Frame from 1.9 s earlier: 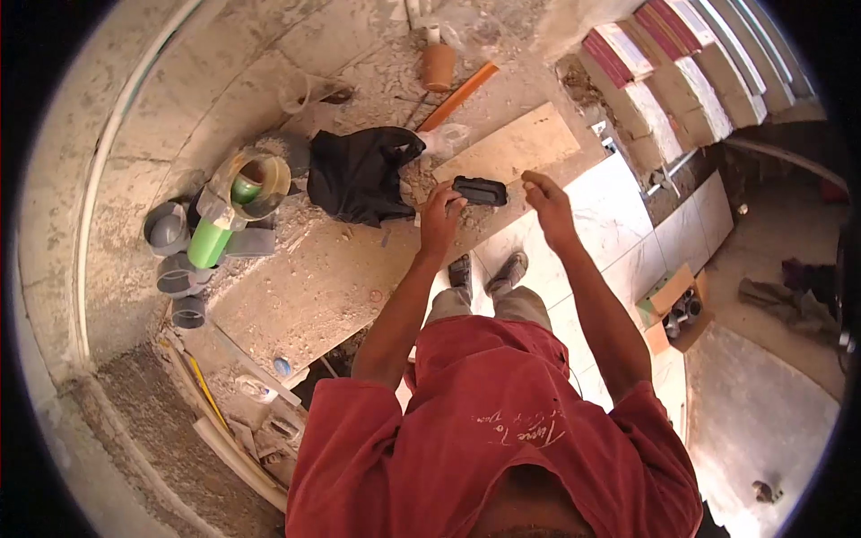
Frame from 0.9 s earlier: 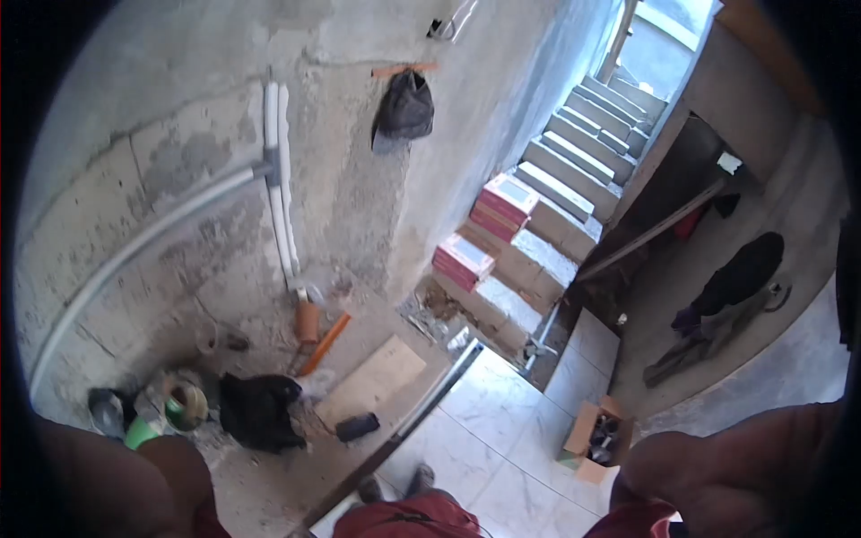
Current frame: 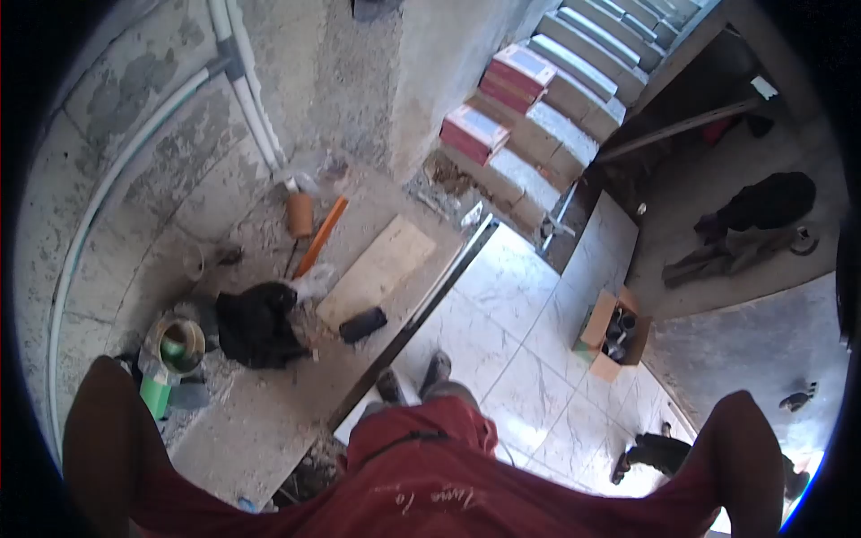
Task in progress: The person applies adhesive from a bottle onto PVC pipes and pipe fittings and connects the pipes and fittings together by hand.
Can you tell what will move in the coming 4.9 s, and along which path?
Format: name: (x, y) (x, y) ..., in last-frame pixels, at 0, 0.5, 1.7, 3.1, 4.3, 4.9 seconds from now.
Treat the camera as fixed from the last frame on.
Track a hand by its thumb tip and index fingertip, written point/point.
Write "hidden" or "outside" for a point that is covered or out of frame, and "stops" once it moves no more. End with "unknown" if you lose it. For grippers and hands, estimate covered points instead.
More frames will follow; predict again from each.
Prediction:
small adhesive bottle: hidden hidden (486, 392) (565, 271) (550, 284) (550, 284)
white bottle cap with brush: hidden hidden (492, 388) (569, 264) (554, 281) (554, 281)
left hand: outside (411, 294)/(410, 282) (458, 366)/(453, 363) (587, 259)/(584, 268) (489, 226)/(485, 222) (499, 211)/(493, 209)
right hand: (742, 493)/(758, 459) (638, 320)/(632, 309) (485, 387)/(497, 386) (564, 266)/(572, 264) (536, 246)/(535, 244) (540, 245)/(543, 240)

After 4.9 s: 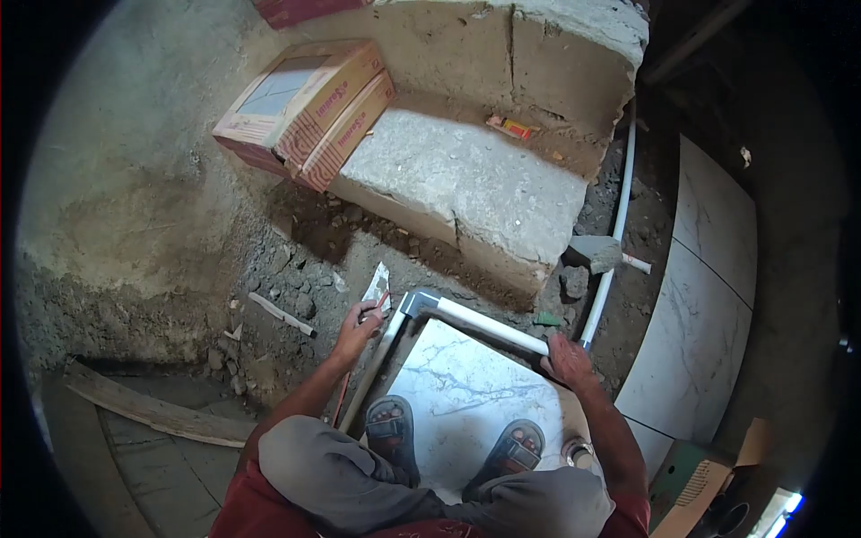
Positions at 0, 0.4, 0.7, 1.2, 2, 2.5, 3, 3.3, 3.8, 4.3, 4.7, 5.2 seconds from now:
short white PVC pipe: (490, 327) (513, 320) (520, 329) (524, 329) (526, 342) (525, 322) (512, 327) (523, 330) (529, 334) (528, 346) (520, 343) (501, 325)
grey PVC elbow fitting: (417, 303) (429, 286) (452, 293) (439, 286) (382, 302) (462, 364) (459, 415) (456, 408) stops
long white PVC pipe with grey elbow: (620, 222) (641, 213) (632, 221) (640, 231) (646, 226) (644, 226) (635, 218) (641, 224) (644, 222) (640, 234) (640, 234) (637, 242)
left hand: (378, 314)/(375, 304) (430, 265)/(435, 270) (457, 270)/(459, 273) (462, 273)/(441, 294) (406, 287)/(388, 312) (484, 356)/(484, 352) (455, 423)/(467, 410) (498, 350)/(525, 330) (467, 309)/(465, 303) (470, 333)/(468, 324) (476, 322)/(475, 317) (455, 348)/(446, 336)
right hand: (546, 360)/(554, 345) (580, 367)/(590, 347) (603, 338)/(602, 337) (595, 338)/(600, 341) (608, 350)/(611, 350) (606, 335)/(606, 344) (594, 335)/(598, 340) (599, 336)/(603, 341) (599, 342)/(603, 346) (599, 354)/(603, 355) (599, 349)/(605, 350) (595, 359)/(602, 359)

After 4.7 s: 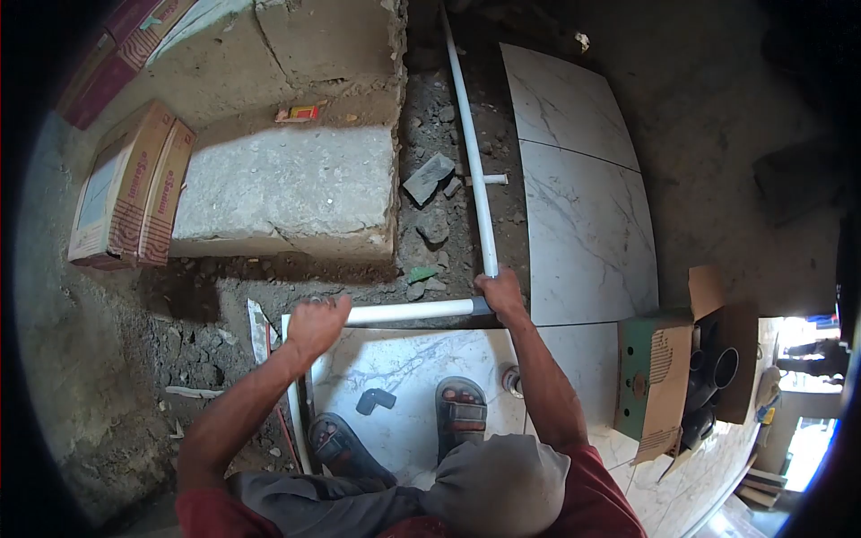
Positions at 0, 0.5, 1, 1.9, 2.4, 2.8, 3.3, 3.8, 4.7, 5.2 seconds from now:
short white PVC pipe: (387, 313) (363, 306) (370, 335) (340, 337) (361, 383) (361, 401) (359, 404) (364, 407) (367, 397) (352, 393)
long white PVC pipe with grey elbow: (472, 151) (476, 160) (468, 199) stops
white bottle cap with brush: (519, 385) (519, 385) (519, 385) (519, 385) (522, 385) (520, 385) (520, 385) (541, 388) (485, 356) (442, 341)
left hand: (337, 314)/(334, 310) (328, 349)/(318, 342) (343, 370)/(359, 374) (331, 288)/(336, 309) (394, 366)/(383, 362) (399, 386)/(386, 382) (397, 394)/(380, 381) (399, 393)/(380, 383) (389, 370)/(393, 373) (373, 363)/(374, 356)
right hand: (478, 279)/(488, 277) (485, 289)/(494, 285) (425, 335)/(421, 289) (375, 433)/(391, 425) (513, 399)/(527, 373) (515, 394)/(523, 372) (517, 393)/(528, 372) (534, 395)/(551, 381) (473, 381)/(492, 341) (431, 362)/(450, 337)

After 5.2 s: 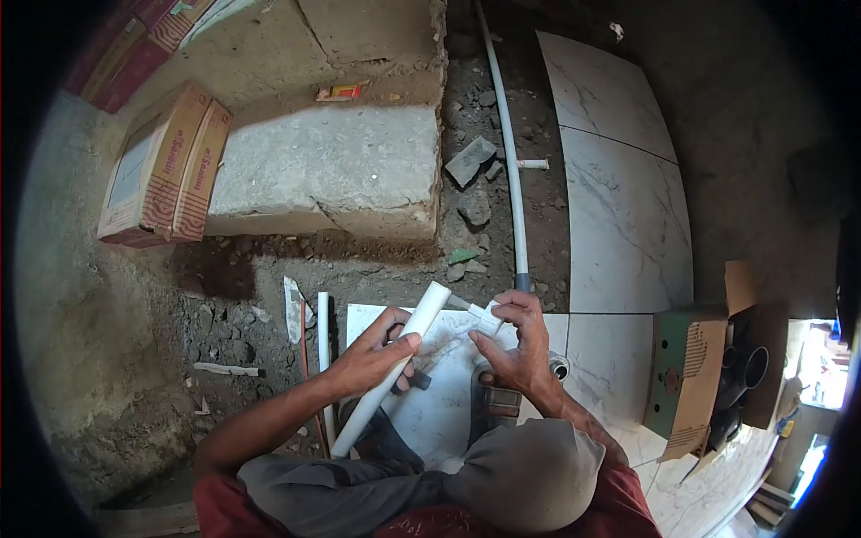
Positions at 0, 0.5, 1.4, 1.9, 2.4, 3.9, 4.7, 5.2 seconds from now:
short white PVC pipe: (391, 367) (390, 369) (391, 368) (391, 371) (390, 371) (374, 380) (393, 381) (382, 389)
white bottle cap with brush: (487, 316) (469, 317) (469, 301) (462, 310) (458, 315) (552, 356) (538, 353) (546, 351)
left hand: (416, 336)/(416, 331) (413, 328)/(422, 333) (411, 326)/(411, 333) (404, 322)/(413, 335) (403, 322)/(415, 343) (404, 379)/(397, 364) (410, 393)/(399, 367) (411, 389)/(396, 366)
right hand: (474, 339)/(496, 312) (464, 338)/(487, 313) (457, 330)/(476, 307) (456, 334)/(472, 312) (456, 336)/(472, 315) (552, 381)/(561, 360) (549, 371)/(561, 353) (553, 373)/(564, 355)

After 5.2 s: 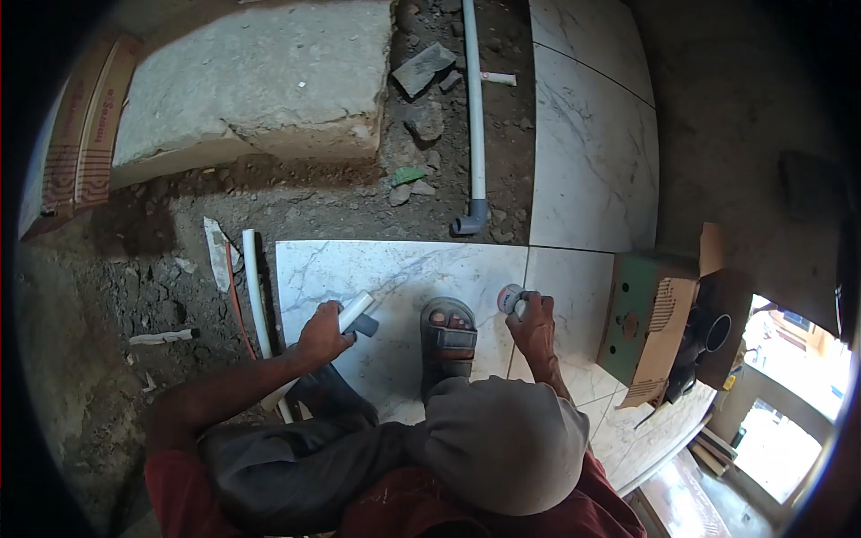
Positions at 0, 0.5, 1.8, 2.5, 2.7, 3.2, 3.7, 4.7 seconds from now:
short white PVC pipe: (323, 340) (332, 339) (311, 308) (303, 313) (305, 311) (314, 315) stops
grey PVC elbow fitting: (362, 325) (378, 310) (368, 264) (366, 272) (364, 269) (371, 274) stops
white bottle cap with brush: (519, 307) (524, 313) (440, 282) (418, 281) (430, 285) (483, 297) (544, 324) (529, 311)
left hand: (355, 338)/(336, 311) (372, 324)/(347, 299) (366, 293)/(339, 253) (363, 295)/(341, 268) (362, 294)/(337, 264) (367, 300)/(344, 281) stops
right hand: (514, 315)/(527, 296) (519, 323)/(528, 303) (439, 300)/(441, 263) (439, 308)/(422, 294) (432, 307)/(427, 273) (480, 311)/(493, 281) (536, 332)/(551, 316) (525, 318)/(535, 298)

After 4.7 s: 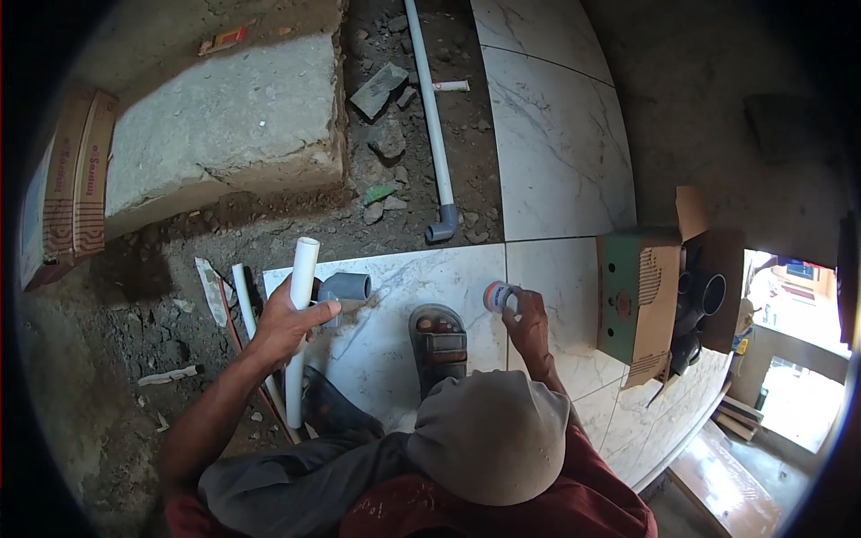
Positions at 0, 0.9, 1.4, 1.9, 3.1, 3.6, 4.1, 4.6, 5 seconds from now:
short white PVC pipe: (297, 330) (308, 331) (295, 337) (292, 321) (296, 320) (296, 328) (306, 327) (309, 316) (297, 341)
grey PVC elbow fitting: (342, 289) (359, 293) (347, 289) (343, 286) (351, 292) (346, 292) (356, 294) (357, 259) (341, 269)
white bottle cap with brush: (511, 304) (515, 299) (429, 290) (395, 293) (401, 299) (503, 289) (512, 303) stops
left hand: (337, 307)/(322, 295) (353, 314)/(333, 292) (336, 309)/(324, 297) (337, 309)/(316, 281) (341, 317)/(320, 283) (338, 313)/(320, 297) (348, 312)/(332, 297) (345, 283)/(333, 266) (322, 287)/(324, 271)
right hand: (509, 311)/(515, 291) (527, 304)/(522, 282) (432, 310)/(439, 261) (418, 275)/(408, 277) (410, 313)/(408, 277) (497, 302)/(504, 276) (509, 314)/(518, 295) (385, 342)/(372, 302) (335, 292)/(330, 254)

